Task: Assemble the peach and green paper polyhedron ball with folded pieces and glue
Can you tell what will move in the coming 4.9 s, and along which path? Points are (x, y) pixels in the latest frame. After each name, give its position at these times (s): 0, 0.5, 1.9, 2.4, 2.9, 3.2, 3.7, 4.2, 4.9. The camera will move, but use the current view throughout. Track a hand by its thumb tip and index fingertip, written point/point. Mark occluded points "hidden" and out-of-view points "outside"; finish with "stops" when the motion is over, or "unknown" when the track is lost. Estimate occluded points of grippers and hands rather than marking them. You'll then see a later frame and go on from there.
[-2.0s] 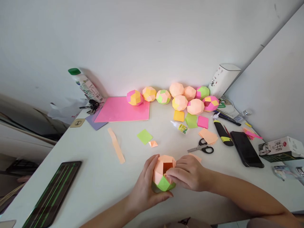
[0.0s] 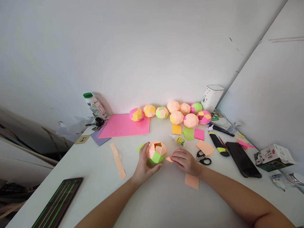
small folded peach paper piece: (170, 159) (169, 157) (167, 174) (167, 180) (164, 181) (164, 176) (162, 175) (162, 176) (162, 181)
glue bottle with yellow-green label: (179, 140) (179, 140) (179, 140) (178, 141) (194, 135) (174, 152) (167, 152) (167, 154) (167, 157)
left hand: (160, 162)/(150, 143) (159, 162)/(149, 143) (168, 174)/(169, 179) (168, 175)/(167, 181) (167, 177)/(163, 183) (165, 175)/(164, 182) (164, 176)/(164, 179) (164, 174)/(164, 182) (164, 177)/(165, 184)
right hand: (174, 160)/(170, 160) (174, 159)/(171, 160) (171, 178)/(172, 180) (177, 143)/(179, 137) (194, 135)/(194, 130) (174, 156)/(176, 144) (164, 152)/(168, 150) (164, 158)/(169, 151) (163, 164)/(170, 154)

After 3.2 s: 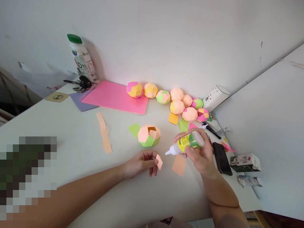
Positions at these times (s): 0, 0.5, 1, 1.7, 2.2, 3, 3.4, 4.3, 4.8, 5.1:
small folded peach paper piece: (159, 162) (157, 161) (157, 162) (157, 166) (157, 166) (158, 166) (158, 167) (159, 167) (147, 145) (150, 145)
glue bottle with yellow-green label: (186, 143) (172, 140) (172, 142) (171, 145) (171, 146) (172, 144) (171, 146) (178, 137) (171, 119) (165, 121)
left hand: (162, 161)/(157, 167) (160, 162)/(157, 164) (160, 160)/(156, 167) (159, 163)/(158, 169) (160, 163)/(158, 169) (160, 163)/(157, 170) (160, 165)/(158, 171) (162, 167)/(159, 174) (144, 147)/(148, 148) (147, 147)/(152, 149)
right hand: (186, 146)/(188, 135) (169, 139)/(172, 138) (169, 145)/(173, 139) (166, 151)/(172, 143) (165, 152)/(173, 145) (165, 154)/(175, 144) (164, 156)/(174, 146) (179, 140)/(181, 135) (165, 122)/(174, 117) (158, 126)/(168, 119)

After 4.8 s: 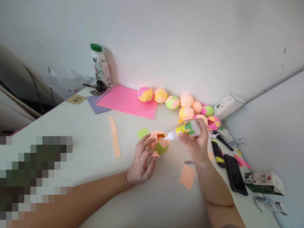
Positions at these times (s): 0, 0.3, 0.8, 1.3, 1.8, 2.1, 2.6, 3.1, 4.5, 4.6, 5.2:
peach and green paper polyhedron ball: (159, 143) (160, 142) (160, 142) (160, 142) (160, 142) (160, 142) (161, 142) (162, 142) (164, 151) stops
small folded peach paper piece: (156, 154) (159, 153) (160, 154) (160, 154) (160, 154) (160, 154) (160, 155) (161, 155) (164, 167) stops
glue bottle with yellow-green label: (184, 130) (178, 131) (174, 132) (174, 133) (173, 134) (173, 134) (173, 134) (176, 131) (182, 127) (181, 129) (179, 130)
left hand: (153, 156)/(157, 157) (155, 155)/(160, 157) (155, 155)/(161, 157) (156, 156)/(161, 157) (156, 156)/(161, 157) (156, 156)/(161, 157) (156, 156)/(161, 158) (157, 157)/(162, 158) (158, 165)/(166, 169) stops
right hand: (178, 133)/(187, 128) (170, 137)/(180, 129) (164, 138)/(175, 130) (163, 138)/(176, 132) (164, 139)/(175, 133) (164, 139)/(175, 133) (164, 140)/(176, 133) (167, 137)/(179, 130) (178, 127)/(183, 124) (175, 130)/(181, 126) (170, 135)/(180, 130)

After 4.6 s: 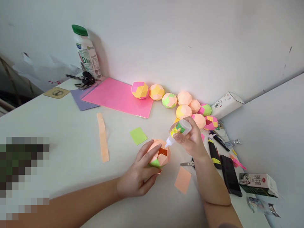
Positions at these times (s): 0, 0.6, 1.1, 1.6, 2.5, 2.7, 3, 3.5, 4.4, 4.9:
glue bottle with yellow-green label: (179, 132) (177, 134) (178, 134) (177, 135) (177, 135) (179, 135) (177, 136) (179, 136) (179, 143) (178, 144)
right hand: (172, 133)/(179, 128) (166, 139)/(178, 132) (166, 139)/(179, 134) (164, 142)/(178, 135) (164, 142)/(178, 137) (165, 140)/(180, 135) (163, 144)/(178, 138) (164, 141)/(179, 136) (164, 159)/(174, 143) (162, 159)/(173, 145)

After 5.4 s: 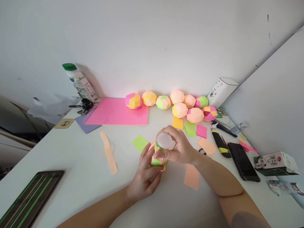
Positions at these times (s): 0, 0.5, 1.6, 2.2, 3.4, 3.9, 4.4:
peach and green paper polyhedron ball: (158, 158) (160, 156) (162, 161) (162, 161) (159, 171) (160, 173) (160, 174)
small folded peach paper piece: (164, 169) (164, 169) (167, 186) (170, 182) (179, 156) (178, 164) (176, 170)
glue bottle with yellow-green label: (163, 142) (173, 130) (191, 144) stops
left hand: (158, 169)/(165, 170) (158, 169)/(165, 172) (162, 189)/(173, 190) (162, 186)/(168, 183) (150, 173)/(157, 151) (151, 175)/(157, 153) (155, 179)/(156, 153)
right hand: (152, 161)/(164, 143) (172, 127)/(175, 126) (181, 184)/(178, 179) (175, 182)/(175, 182) (183, 151)/(183, 154) (180, 159)/(182, 164) (177, 165)/(180, 169)

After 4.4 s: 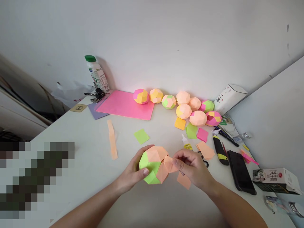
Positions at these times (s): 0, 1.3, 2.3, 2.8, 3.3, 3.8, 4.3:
peach and green paper polyhedron ball: (154, 165) (156, 167) (157, 168) (158, 169) (158, 170) (158, 171) (159, 173)
small folded peach paper piece: (170, 164) (173, 169) (173, 170) (172, 169) (172, 170) stops
left hand: (149, 168)/(154, 147) (150, 177)/(152, 149) (150, 177)/(153, 150) (151, 181)/(153, 150) (151, 179)/(155, 150) (150, 178)/(155, 151) (150, 179)/(156, 152)
right hand: (171, 159)/(174, 164) (173, 163)/(177, 169) (172, 163)/(174, 169) (172, 167)/(175, 166) stops

